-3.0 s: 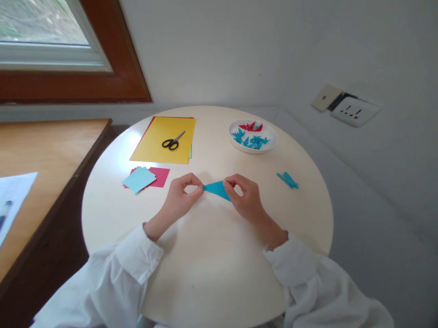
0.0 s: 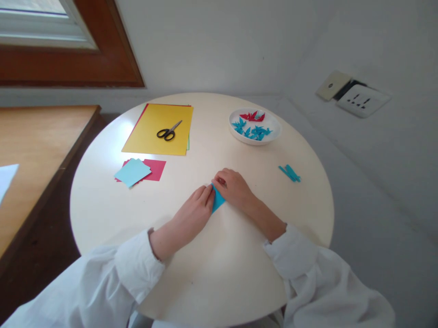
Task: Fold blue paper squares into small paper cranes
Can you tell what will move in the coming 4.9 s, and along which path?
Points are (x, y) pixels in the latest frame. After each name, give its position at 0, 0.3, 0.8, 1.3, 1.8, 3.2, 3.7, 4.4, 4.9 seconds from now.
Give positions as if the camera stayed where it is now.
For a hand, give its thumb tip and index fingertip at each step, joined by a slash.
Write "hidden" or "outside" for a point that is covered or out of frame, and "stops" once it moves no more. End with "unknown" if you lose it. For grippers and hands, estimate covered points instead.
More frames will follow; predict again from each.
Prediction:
right hand: (216, 180)/(215, 186) (216, 179)/(216, 187) (217, 179)/(216, 186) (215, 179)/(215, 185) (216, 178)/(216, 184) (217, 182)/(219, 190) (218, 182)/(220, 191) (219, 184)/(222, 194) (221, 187)/(223, 195)

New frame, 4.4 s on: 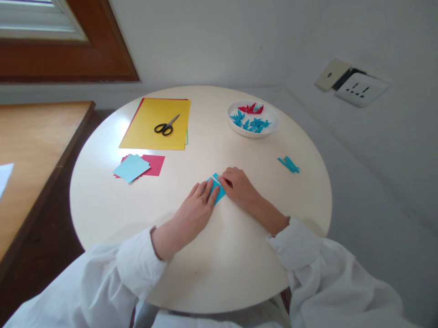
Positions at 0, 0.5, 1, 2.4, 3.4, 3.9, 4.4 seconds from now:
thin blue paper strip: (217, 177) (218, 179) (221, 179) (289, 161) hidden hidden hidden
left hand: (209, 202)/(218, 189) (209, 202)/(221, 188) (209, 202)/(220, 189) (201, 199)/(219, 188) (200, 193)/(209, 173) (208, 195)/(214, 183) (210, 193)/(212, 197)
right hand: (219, 177)/(222, 187) (222, 180)/(223, 189) (225, 181)/(226, 191) (290, 159)/(304, 169) (218, 210)/(209, 186) (215, 196)/(203, 190) (220, 195)/(213, 193)

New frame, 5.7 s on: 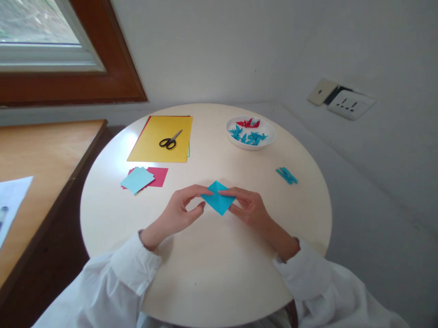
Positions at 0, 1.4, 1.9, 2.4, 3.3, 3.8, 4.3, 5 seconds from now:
blue paper square: (219, 198) (218, 193) (213, 201) (211, 203) (210, 201) (210, 199) stops
left hand: (205, 205)/(215, 196) (213, 200)/(208, 207) (217, 198)/(214, 195) (216, 198)/(212, 206) (212, 196)/(208, 203) (209, 195)/(206, 202) stops
right hand: (225, 204)/(219, 195) (224, 196)/(227, 199) (217, 205)/(221, 207) (216, 206)/(220, 207) (216, 200)/(225, 191) (217, 198)/(227, 191) stops

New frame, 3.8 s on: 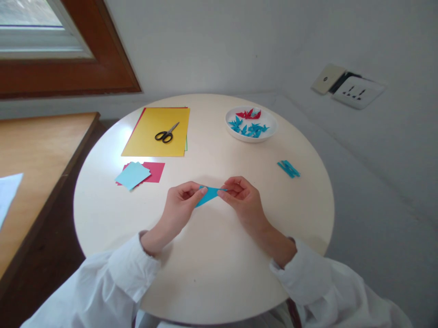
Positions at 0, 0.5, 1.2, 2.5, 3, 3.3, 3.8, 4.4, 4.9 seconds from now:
right hand: (217, 193)/(227, 185) (217, 191)/(226, 187) (220, 191)/(227, 188) (214, 193)/(220, 184) (209, 195)/(219, 190) (204, 201)/(209, 192) (203, 203)/(202, 201) (201, 206)/(198, 204) (200, 208)/(198, 211)

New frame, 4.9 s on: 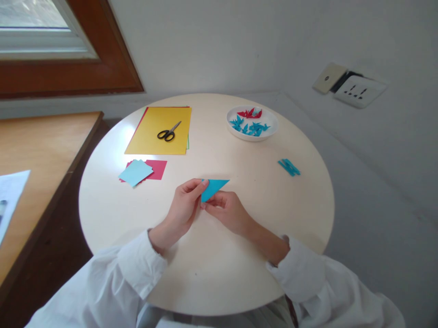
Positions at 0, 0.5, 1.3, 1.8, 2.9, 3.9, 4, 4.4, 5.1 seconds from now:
blue paper square: (213, 189) (214, 189) (215, 188) (216, 185) (221, 181) (221, 195) (221, 196) (224, 195) (224, 181)
left hand: (210, 182)/(207, 190) (212, 184)/(210, 194) (216, 186)/(213, 194) (222, 198)/(218, 205) (216, 192)/(213, 197) (213, 190)/(211, 187) (212, 190)/(212, 185) (211, 188)/(212, 184) (212, 187)/(207, 188)
right hand: (201, 205)/(200, 207) (205, 200)/(204, 204) (218, 184)/(223, 196) (223, 183)/(228, 193) (221, 185)/(226, 191) (221, 195)/(224, 194) (222, 194)/(225, 194) (225, 193)/(228, 193) (222, 187)/(225, 192)

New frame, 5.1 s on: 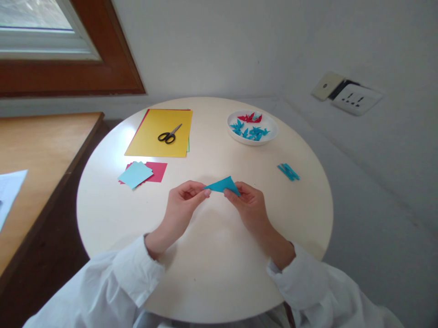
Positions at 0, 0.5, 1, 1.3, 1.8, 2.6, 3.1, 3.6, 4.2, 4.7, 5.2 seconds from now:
blue paper square: (224, 185) (225, 192) (224, 193) (225, 193) (226, 193) (226, 194) (224, 193) (221, 190) (224, 179) (217, 167) (217, 172)
left hand: (212, 192)/(207, 192) (214, 196)/(211, 197) (214, 195)/(212, 195) (214, 195)/(212, 196) (214, 196)/(212, 196) (211, 194)/(210, 197) (216, 197)/(214, 197) (217, 194)/(214, 199) (204, 179)/(204, 188) (214, 169)/(211, 165) (209, 174)/(210, 172)
right hand: (222, 192)/(225, 197) (222, 193)/(224, 197) (223, 195)/(225, 196) (223, 194)/(224, 195) (223, 195)/(225, 197) (224, 194)/(223, 197) (223, 195)/(224, 201) (224, 191)/(225, 202) (225, 181)/(227, 188) (215, 168)/(221, 172) (213, 172)/(219, 175)

